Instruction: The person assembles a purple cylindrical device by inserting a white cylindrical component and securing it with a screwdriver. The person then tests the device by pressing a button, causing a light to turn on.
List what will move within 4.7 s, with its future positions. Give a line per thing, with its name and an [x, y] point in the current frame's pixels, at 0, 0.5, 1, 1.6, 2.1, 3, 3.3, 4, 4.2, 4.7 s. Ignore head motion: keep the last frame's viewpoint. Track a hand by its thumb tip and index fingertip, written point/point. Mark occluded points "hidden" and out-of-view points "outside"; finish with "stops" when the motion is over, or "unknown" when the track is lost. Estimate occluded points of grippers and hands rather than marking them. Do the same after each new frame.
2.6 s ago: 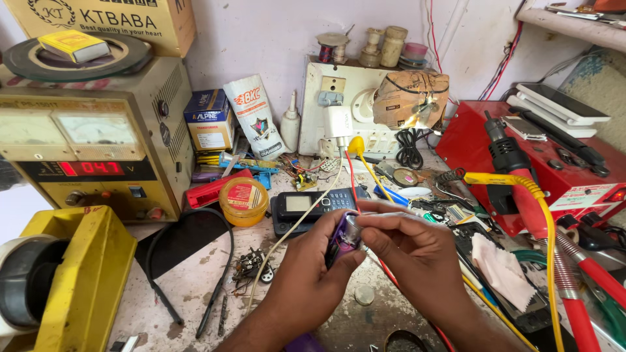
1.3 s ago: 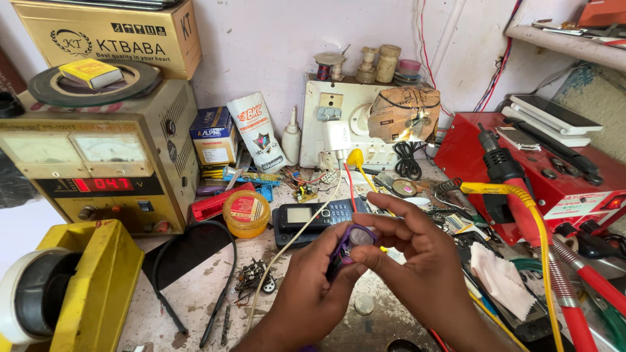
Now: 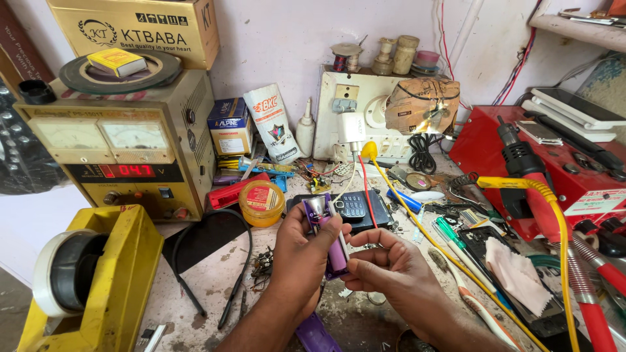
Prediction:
purple flashlight body with battery and reflector: [328, 238] [319, 234] [320, 237] [326, 239] [334, 240] [333, 240] [331, 238] [323, 223] stops
purple plastic casing half: [316, 336] [316, 336] [316, 336] [418, 263] [356, 190] [347, 189] [361, 203] [327, 223] stops
left hand: [336, 218]/[330, 213] [324, 214]/[314, 205] [316, 206]/[319, 210] [317, 213]/[322, 210] [311, 211]/[327, 208] [319, 208]/[334, 211] [309, 205]/[328, 212] [304, 203]/[311, 185] [305, 205]/[313, 187] [305, 202]/[310, 182]
right hand: [354, 260]/[350, 248] [363, 297]/[374, 286] [363, 345]/[333, 312] [424, 272]/[412, 248] [330, 220]/[352, 186] [334, 208]/[339, 196] [381, 195]/[361, 204] [318, 252]/[340, 200] stops

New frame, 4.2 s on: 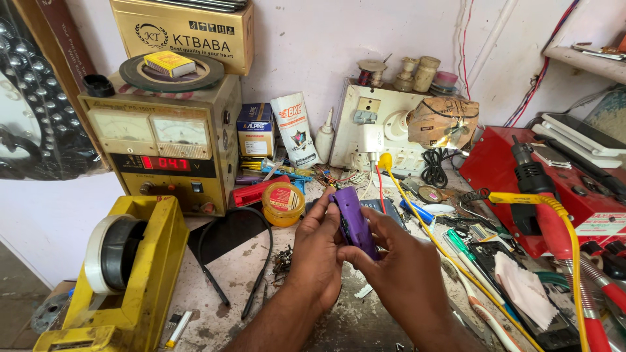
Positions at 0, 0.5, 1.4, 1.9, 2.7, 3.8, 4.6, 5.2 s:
purple flashlight body with battery and reflector: [345, 229] [345, 225] [351, 225] [351, 225] [352, 227] [363, 233] [369, 245] [346, 217]
purple plastic casing half: [355, 224] [356, 223] [359, 222] [358, 222] [345, 228] [357, 233] [365, 244] [342, 217]
left hand: [331, 208]/[337, 192] [332, 205]/[334, 187] [337, 205]/[338, 183] [337, 205]/[340, 183] [336, 204]/[348, 195] [348, 208]/[361, 203] [366, 226]/[368, 207] [333, 197]/[339, 186]
right hand: [337, 251]/[364, 204] [340, 252]/[365, 202] [344, 252]/[367, 199] [344, 253]/[365, 205] [354, 255]/[362, 230] [373, 235]/[369, 227] [379, 239]/[379, 228] [351, 262]/[347, 236]

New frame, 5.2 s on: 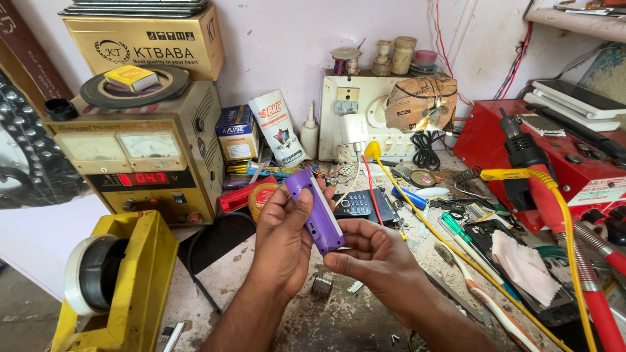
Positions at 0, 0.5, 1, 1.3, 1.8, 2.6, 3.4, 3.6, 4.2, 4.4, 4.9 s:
purple flashlight body with battery and reflector: [321, 211] [323, 206] [332, 213] [338, 208] [355, 225] [349, 228] [355, 228] [355, 231] [357, 235] [356, 230] [350, 223]
purple plastic casing half: [314, 212] [319, 207] [328, 216] [334, 209] [355, 222] [347, 221] [353, 220] [352, 223] [354, 228] [354, 226] [350, 217]
left hand: [304, 192]/[311, 180] [316, 196]/[313, 189] [326, 203]/[327, 194] [345, 211]/[347, 197] [353, 237]/[357, 209] [347, 234]/[354, 203] [352, 234]/[358, 204] [357, 234]/[358, 204] [353, 239]/[357, 204] [359, 237]/[356, 208] [351, 235]/[348, 205]
right hand: [329, 257]/[327, 230] [339, 241]/[339, 218] [340, 242]/[338, 230] [344, 239]/[340, 225] [347, 253]/[350, 199] [344, 253]/[357, 222] [343, 256]/[368, 207] [344, 260]/[363, 207] [338, 257]/[357, 211] [338, 254]/[359, 207] [369, 235]/[368, 203]

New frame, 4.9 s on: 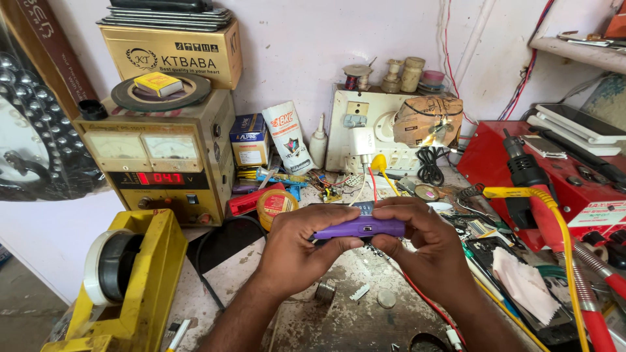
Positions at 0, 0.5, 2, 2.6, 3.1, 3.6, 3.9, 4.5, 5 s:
purple flashlight body with battery and reflector: [358, 232] [361, 232] [316, 206] [348, 226] [352, 225] [368, 236] [371, 238] stops
purple plastic casing half: [358, 226] [361, 227] [315, 206] [346, 226] [351, 225] [367, 236] [370, 238] stops
small black switch button: hidden hidden hidden hidden [428, 228] [403, 237] [393, 238] stops
left hand: [359, 243]/[358, 214] [362, 252]/[362, 213] [319, 205]/[323, 199] [352, 227]/[352, 218] [353, 226]/[359, 213] [370, 239]/[380, 218] [371, 238]/[381, 222] [380, 250]/[382, 224] [382, 250]/[382, 226]
right hand: [376, 244]/[376, 214] [374, 242]/[376, 215] [430, 254]/[433, 250] [504, 340]/[486, 322] [442, 237]/[432, 222] [408, 250]/[403, 229] [396, 249]/[396, 228] [396, 250]/[393, 230] [403, 247]/[399, 228]

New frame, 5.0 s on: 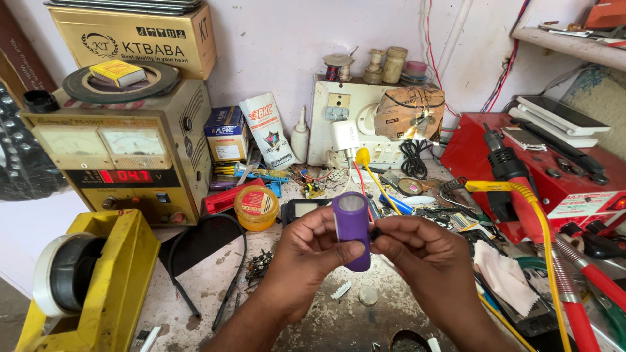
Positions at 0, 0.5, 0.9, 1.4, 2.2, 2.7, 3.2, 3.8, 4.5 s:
purple flashlight body with battery and reflector: [352, 232] [355, 231] [356, 232] [355, 236] [369, 258] [369, 257] [363, 243] [359, 241] [362, 246]
purple plastic casing half: [352, 234] [355, 234] [356, 235] [355, 237] [369, 259] [369, 258] [362, 243] [358, 241] [359, 246]
small black switch button: [374, 234] [374, 234] [374, 235] [374, 237] hidden hidden [376, 239] [383, 233] [388, 240]
left hand: [360, 248]/[360, 222] [365, 254]/[364, 221] [365, 255]/[363, 225] [364, 252]/[366, 225] [373, 273]/[381, 246] [375, 270]/[383, 238] [365, 247]/[376, 229] [364, 245]/[372, 226] [354, 236]/[377, 223]
right hand: [383, 243]/[379, 224] [383, 248]/[381, 227] [381, 250]/[380, 231] [385, 248]/[377, 228] [393, 263]/[394, 254] [391, 261]/[391, 254] [385, 255]/[382, 232] [389, 246]/[383, 222] [402, 250]/[388, 228]

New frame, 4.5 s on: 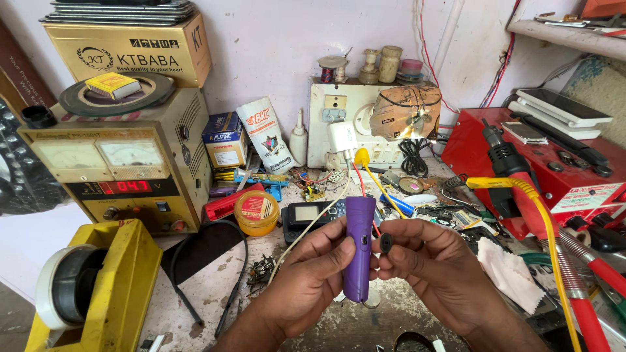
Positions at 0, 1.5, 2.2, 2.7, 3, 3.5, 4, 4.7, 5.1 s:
purple flashlight body with battery and reflector: [358, 249] [348, 239] [348, 240] [349, 241] [348, 242] [352, 248] [357, 254] [353, 245] [355, 242]
purple plastic casing half: [355, 249] [346, 239] [346, 240] [347, 241] [346, 242] [350, 248] [355, 254] [351, 245] [354, 242]
small black switch button: [385, 242] [397, 231] [401, 235] [402, 231] [395, 232] [382, 233] [377, 235] stops
left hand: [349, 240]/[372, 226] [340, 230]/[356, 214] [343, 232]/[356, 212] [342, 231]/[358, 215] [339, 229]/[360, 216] [342, 232]/[360, 224] [350, 237]/[369, 231] [347, 232]/[357, 217] [358, 241]/[349, 209]
right hand: [400, 252]/[385, 230] [408, 236]/[389, 224] [412, 245]/[397, 226] [409, 241]/[398, 217] [401, 233]/[396, 226] [395, 241]/[390, 232] [386, 244]/[376, 229] [375, 252]/[370, 231] [382, 248]/[376, 222]

